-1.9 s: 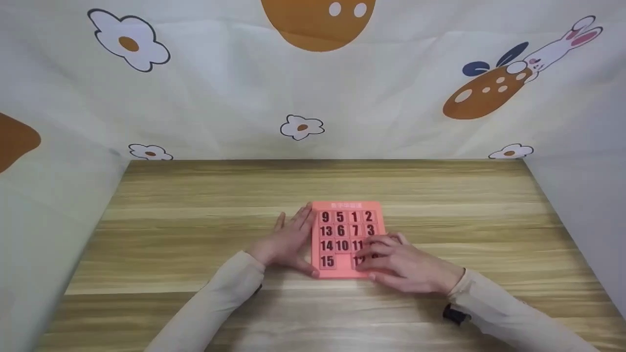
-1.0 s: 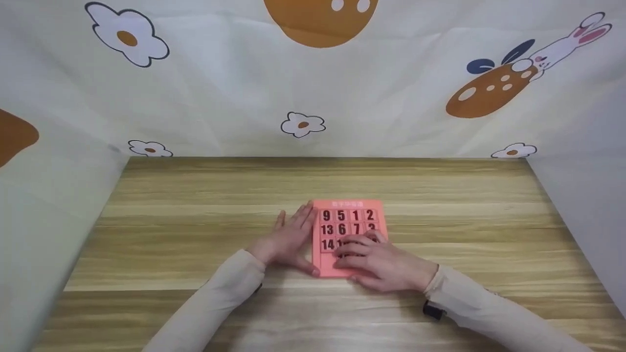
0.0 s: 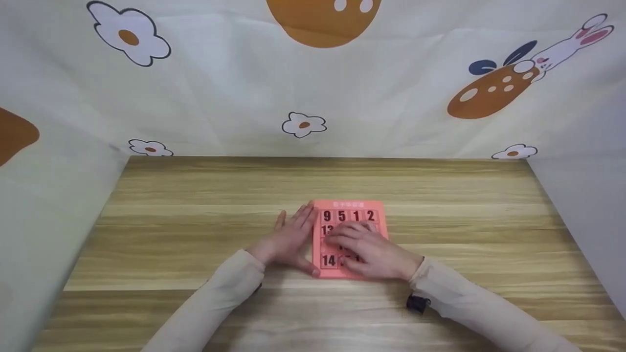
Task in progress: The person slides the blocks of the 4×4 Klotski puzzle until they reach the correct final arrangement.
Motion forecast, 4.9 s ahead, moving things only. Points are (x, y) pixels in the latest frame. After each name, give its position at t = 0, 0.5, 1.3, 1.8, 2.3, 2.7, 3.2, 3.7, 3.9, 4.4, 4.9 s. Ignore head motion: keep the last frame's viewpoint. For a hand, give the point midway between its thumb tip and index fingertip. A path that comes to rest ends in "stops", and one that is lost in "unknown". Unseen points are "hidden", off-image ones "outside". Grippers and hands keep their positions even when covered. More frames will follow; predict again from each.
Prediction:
pink number 1 tile: (356, 216) (356, 216) hidden hidden hidden (348, 217) (341, 216) stops
pink number 2 tile: (371, 216) (371, 216) (371, 216) (371, 216) (371, 216) (371, 216) (371, 216) (356, 217) stops
pink number 3 tile: (372, 230) (372, 230) (372, 230) (372, 230) (372, 230) (372, 230) (372, 230) (372, 230) (373, 231) (371, 217) (371, 216)
pink number 5 tile: (341, 216) (341, 216) (340, 216) (340, 216) (327, 216) stops
pink number 9 tile: (327, 216) (327, 216) (327, 230) stops
pink number 13 tile: (328, 231) (328, 245) stops
right hand: (327, 255) (329, 255) (327, 234) (345, 228) (345, 226) (351, 229) (372, 220) (364, 231) (370, 240) (372, 231) (377, 254)

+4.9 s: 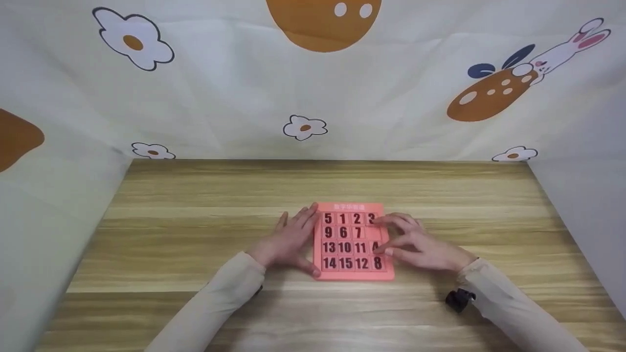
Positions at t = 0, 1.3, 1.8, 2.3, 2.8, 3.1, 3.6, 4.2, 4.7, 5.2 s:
pink number 4 tile: (376, 247) (374, 232) stops
pink number 9 tile: (329, 233) (329, 233) (329, 233) (329, 233) (329, 233) (329, 233) (329, 233) (329, 233) (328, 233) (330, 248)
pink number 12 tile: (362, 263) (362, 263) (376, 263) stops
pink number 13 tile: (329, 247) (329, 247) (329, 247) (329, 247) (329, 247) (329, 247) (329, 247) (329, 262) stops
pink number 14 tile: (330, 263) (330, 263) (330, 263) (330, 263) (330, 263) (330, 263) (345, 263) stops
pink number 15 tile: (345, 263) (345, 263) (345, 263) (345, 263) (362, 264) stops
right hand: (378, 256) (375, 267) (373, 280) (358, 274) (356, 272) (339, 272) (336, 273) (334, 265) (333, 245) (332, 249)

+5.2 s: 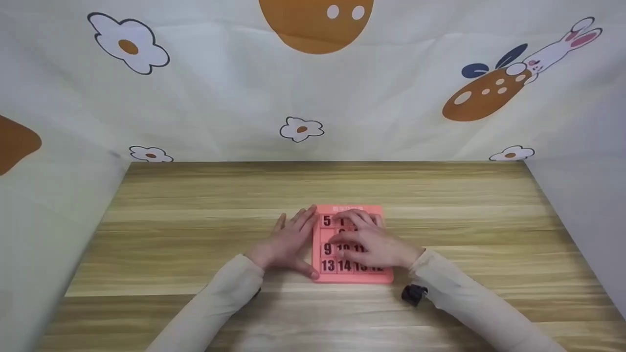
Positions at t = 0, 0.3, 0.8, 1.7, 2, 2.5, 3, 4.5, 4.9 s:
pink number 1 tile: (341, 222) (341, 222) (341, 221) (326, 220) stops
pink number 2 tile: hidden hidden hidden (355, 220) (340, 220) stops
pink number 4 tile: (371, 233) (371, 233) (371, 233) (371, 233) (371, 233) (371, 233) (372, 234) (370, 219) (370, 219)
pink number 5 tile: (327, 221) (327, 221) (327, 234) stops
pink number 8 tile: (374, 248) (374, 248) (374, 248) (374, 248) (374, 248) (374, 248) (374, 248) (372, 233) (372, 232)
right hand: (330, 250) (328, 229) (337, 232) (353, 228) (347, 232) (375, 224) (370, 239) (376, 239) (378, 258)

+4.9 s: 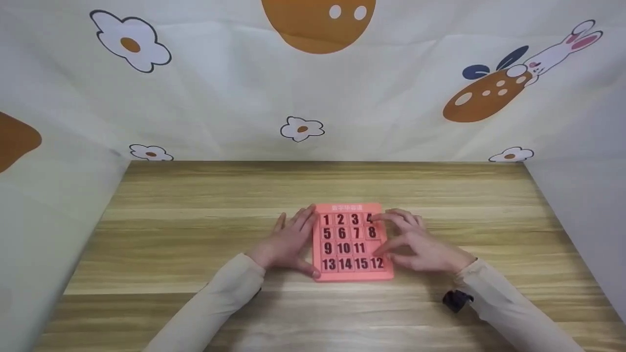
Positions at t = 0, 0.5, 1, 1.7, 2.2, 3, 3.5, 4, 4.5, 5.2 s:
pink number 5 tile: (327, 234) (327, 234) (327, 234) (327, 234) (327, 234) (327, 234) (327, 234) (328, 234) (327, 239) (328, 249)
pink number 9 tile: (328, 248) (328, 248) (328, 248) (328, 248) (328, 248) (328, 248) (329, 264) stops
pink number 12 tile: (377, 263) (374, 248) (374, 248) (374, 248) (374, 248) hidden hidden hidden hidden hidden
pink number 13 tile: (329, 264) (329, 264) (329, 264) (329, 264) (344, 263) stops
pink number 14 tile: (344, 264) (344, 264) (344, 264) (346, 265) (362, 264) stops
pink number 15 tile: (361, 263) (361, 263) (363, 264) (371, 264) (378, 264) stops
right hand: (378, 258) (380, 260) (363, 271) (345, 275) (353, 272) (336, 270) (329, 270) (325, 244) (327, 251) (330, 228)

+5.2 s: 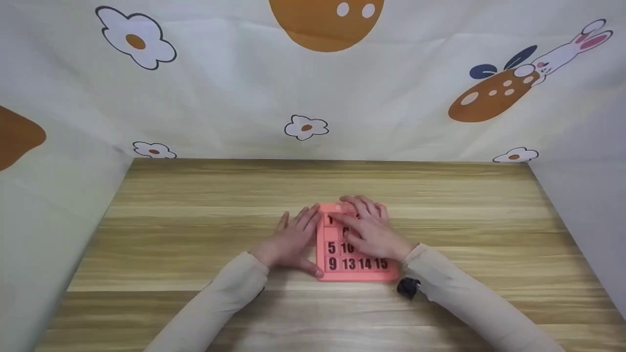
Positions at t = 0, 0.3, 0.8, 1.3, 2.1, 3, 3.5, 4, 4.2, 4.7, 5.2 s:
pink number 5 tile: (332, 248) (332, 248) (332, 248) (332, 248) (332, 248) (332, 248) (331, 232) stops
pink number 9 tile: (333, 264) (333, 264) (333, 264) (333, 264) (333, 264) (333, 264) (333, 264) (333, 263) (331, 247) stops
pink number 13 tile: (349, 264) (349, 264) (349, 264) (349, 264) (349, 264) (349, 264) (349, 264) (349, 264) (349, 264) (342, 263) (334, 264)
right hand: (334, 227) (332, 232) (350, 222) (343, 228) (336, 233) (330, 245) (334, 248) (342, 273) (339, 262) (353, 269) (371, 270)

